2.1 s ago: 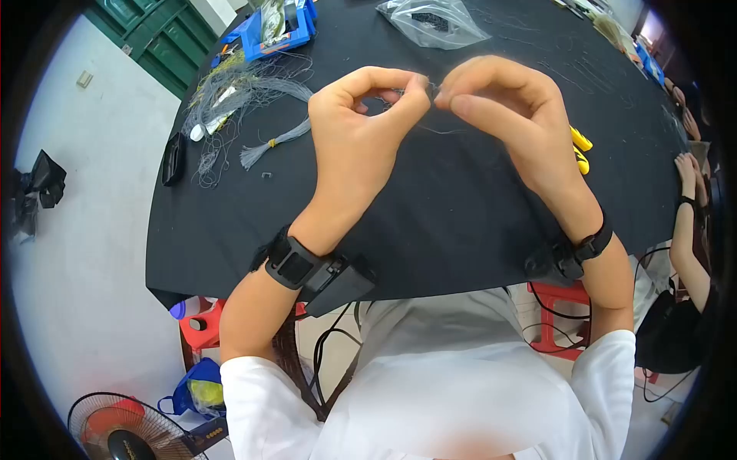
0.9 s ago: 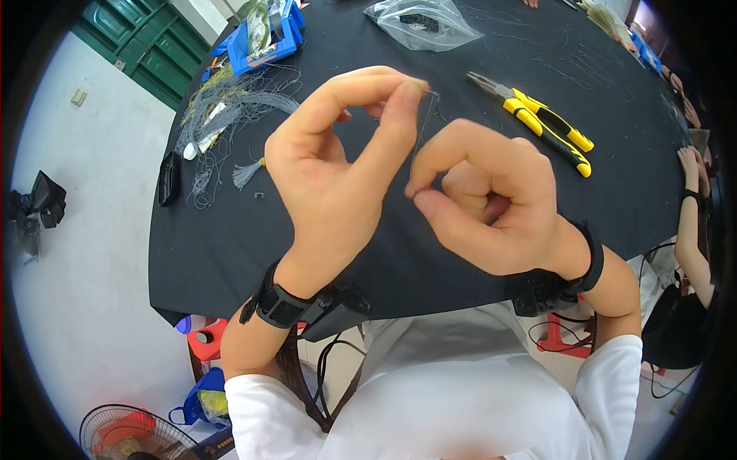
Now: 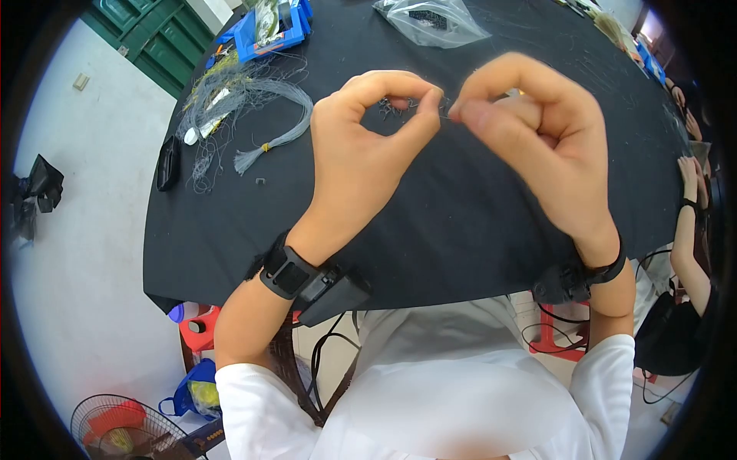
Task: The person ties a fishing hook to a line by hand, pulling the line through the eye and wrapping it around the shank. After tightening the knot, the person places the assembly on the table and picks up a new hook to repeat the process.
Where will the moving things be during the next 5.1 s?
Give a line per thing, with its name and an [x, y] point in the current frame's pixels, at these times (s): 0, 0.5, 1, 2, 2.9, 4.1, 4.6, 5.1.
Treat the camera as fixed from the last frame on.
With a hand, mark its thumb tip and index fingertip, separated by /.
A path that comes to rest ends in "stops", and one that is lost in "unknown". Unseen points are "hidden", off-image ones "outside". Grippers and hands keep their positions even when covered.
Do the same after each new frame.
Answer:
small metal fishing hook: [443, 99] [470, 120] [450, 91] [433, 84] [427, 83] [441, 97] [464, 113] [434, 84]
thin clear fishing line: [448, 113] [478, 144] [463, 130] [436, 112] [418, 137] [453, 129] [473, 131] [438, 126]
left hand: [434, 107]/[429, 98] [442, 122]/[449, 111] [431, 98]/[438, 88] [414, 83]/[431, 85] [408, 81]/[425, 81] [428, 104]/[429, 94] [445, 113]/[452, 103] [415, 84]/[428, 84]
right hand: [477, 109]/[464, 116] [504, 57]/[459, 51] [471, 88]/[438, 90] [446, 113]/[421, 123] [427, 124]/[419, 116] [465, 101]/[460, 95] [480, 82]/[470, 81] [447, 122]/[466, 130]

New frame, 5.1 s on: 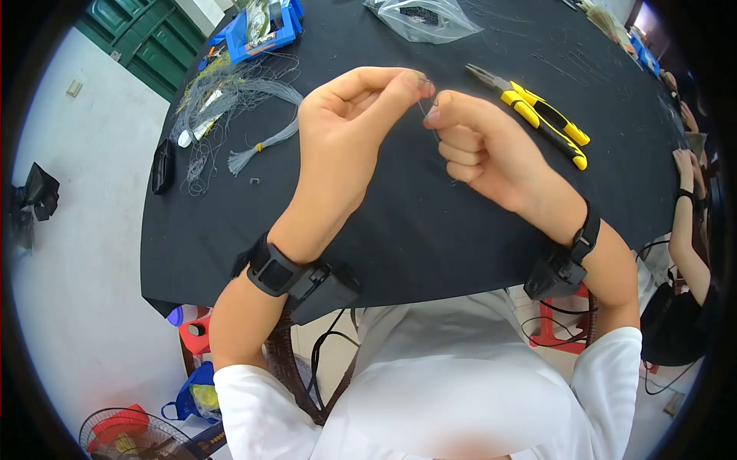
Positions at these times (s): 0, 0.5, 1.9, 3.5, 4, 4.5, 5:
small metal fishing hook: [425, 78] [431, 93] [424, 93] [415, 83] stops
thin clear fishing line: [430, 121] [429, 115] [434, 114] [418, 114] [422, 106] [424, 106] [413, 113]
left hand: [406, 79]/[419, 78] [417, 89]/[417, 87] [417, 93]/[417, 89] [399, 82]/[412, 81] [404, 81]/[408, 80] stops
right hand: [439, 116]/[458, 123] [441, 113]/[440, 107] [446, 110]/[454, 104] [428, 126]/[435, 130] [437, 102]/[433, 104] [440, 107]/[439, 110] [423, 140]/[424, 135]

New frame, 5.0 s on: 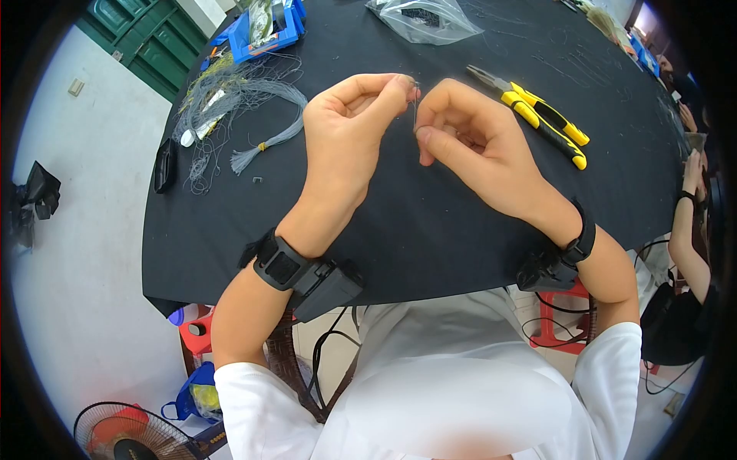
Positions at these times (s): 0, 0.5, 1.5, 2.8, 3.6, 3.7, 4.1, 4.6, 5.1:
small metal fishing hook: [415, 83] [408, 82] [444, 102] [445, 107] [449, 108] [447, 109] [463, 120] [456, 118] [444, 109]
thin clear fishing line: [416, 113] [420, 114] [451, 130] [447, 123] [459, 123] [458, 125] [465, 130] [464, 136] [459, 135]
left hand: [403, 82]/[407, 81] [396, 78]/[406, 83] [437, 104]/[436, 103] [440, 115]/[434, 112] [433, 111]/[436, 105] [434, 110]/[434, 107] [455, 122]/[453, 122] [450, 120]/[449, 122] [435, 108]/[437, 104]
right hand: [426, 139]/[426, 134] [439, 138]/[442, 130] [462, 95]/[453, 91] [455, 100]/[456, 96] [468, 67]/[462, 68] [470, 67]/[460, 67] [449, 66]/[448, 69] [465, 60]/[476, 76] [495, 62]/[468, 49]

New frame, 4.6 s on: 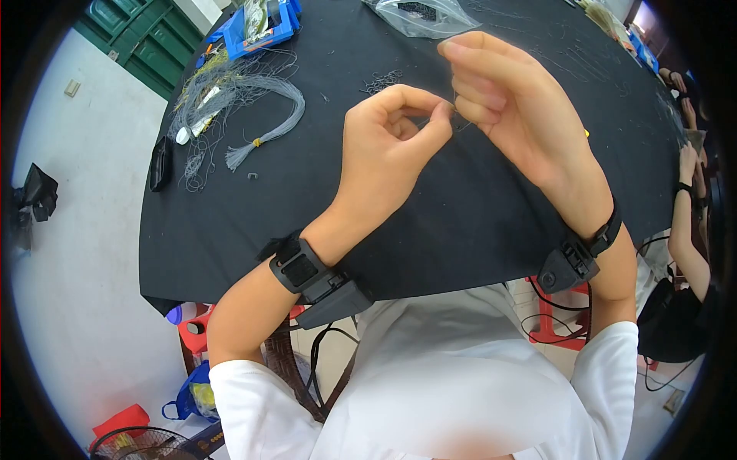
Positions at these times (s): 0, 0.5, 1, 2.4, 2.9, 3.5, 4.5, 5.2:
small metal fishing hook: [453, 109] [440, 100] [445, 103] [402, 64] [393, 63] [382, 60] [408, 67] [408, 69]
thin clear fishing line: [461, 128] [456, 126] [458, 127] [417, 130] [414, 133] [409, 139] [414, 129] [414, 103]
left hand: [446, 112]/[445, 114] [430, 99]/[433, 95] [433, 101]/[435, 102] [391, 64]/[400, 61] [381, 62]/[398, 63] [371, 55]/[387, 57] [398, 66]/[408, 69] [400, 66]/[407, 67]
right hand: [461, 49]/[472, 66] [492, 51]/[464, 39] [475, 55]/[448, 24] [460, 85]/[429, 67] [450, 88]/[418, 70] [435, 96]/[402, 84] [430, 93]/[415, 88] [434, 94]/[430, 96]

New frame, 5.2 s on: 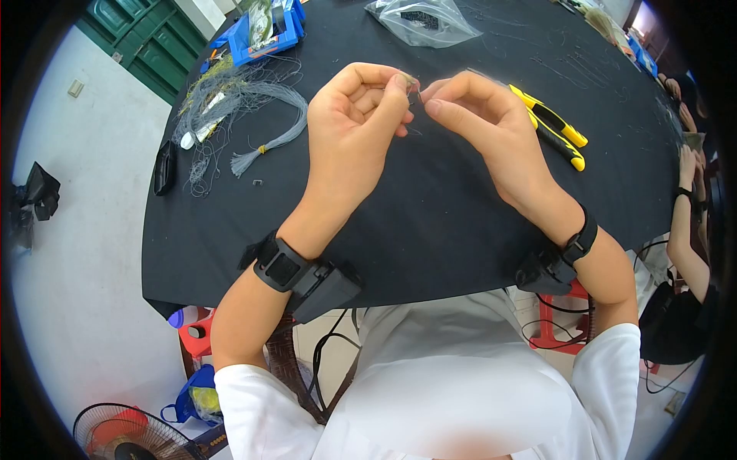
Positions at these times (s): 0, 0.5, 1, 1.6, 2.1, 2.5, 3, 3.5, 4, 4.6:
small metal fishing hook: [412, 82] [415, 84] [415, 84] [415, 90] [415, 89] [413, 91] [412, 91] [413, 92] [425, 86] [433, 92]
thin clear fishing line: [418, 115] [425, 99] [428, 97] [427, 102] [426, 99] [422, 105] [422, 104] [421, 107] [418, 114] [417, 114]
left hand: [404, 79]/[411, 80] [407, 82]/[411, 80] [409, 86]/[409, 80] [407, 93]/[404, 88] [405, 90]/[409, 82] [404, 89]/[407, 80] [404, 86]/[407, 79] [406, 85]/[407, 82] [414, 84]/[418, 78] [411, 78]/[430, 82]
right hand: [437, 106]/[433, 108] [440, 107]/[439, 107] [447, 107]/[446, 102] [448, 113]/[453, 115] [449, 108]/[446, 106] [441, 109]/[439, 113] [442, 109]/[440, 111] [440, 111]/[438, 113] [438, 104]/[425, 100] [448, 97]/[437, 95]

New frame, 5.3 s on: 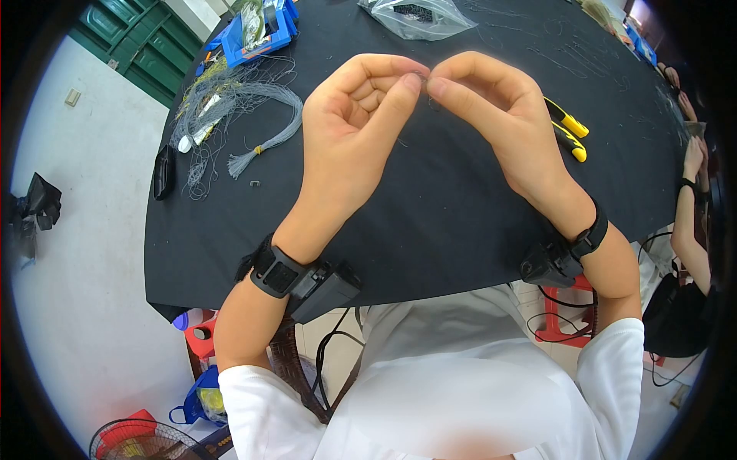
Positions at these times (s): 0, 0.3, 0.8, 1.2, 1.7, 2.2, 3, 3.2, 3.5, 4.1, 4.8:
thin clear fishing line: [415, 106] [408, 104] [413, 99] [426, 92] [439, 105] [449, 130] [436, 151] [455, 142] [434, 93] [436, 83] [432, 87]
left hand: [410, 81]/[417, 69] [394, 69]/[418, 65] [403, 74]/[414, 73] [417, 79]/[420, 80] [441, 99]/[436, 99] [404, 88]/[410, 63] [400, 84]/[400, 68] [397, 81]/[397, 67] [403, 86]/[403, 68] stops
right hand: [440, 94]/[432, 90] [439, 95]/[432, 91] [442, 90]/[431, 84] [451, 80]/[440, 75] [450, 83]/[435, 78] [445, 86]/[433, 83] [437, 95]/[420, 85] [440, 94]/[427, 83] [448, 97]/[456, 86] [450, 82]/[444, 69] [446, 88]/[443, 68]

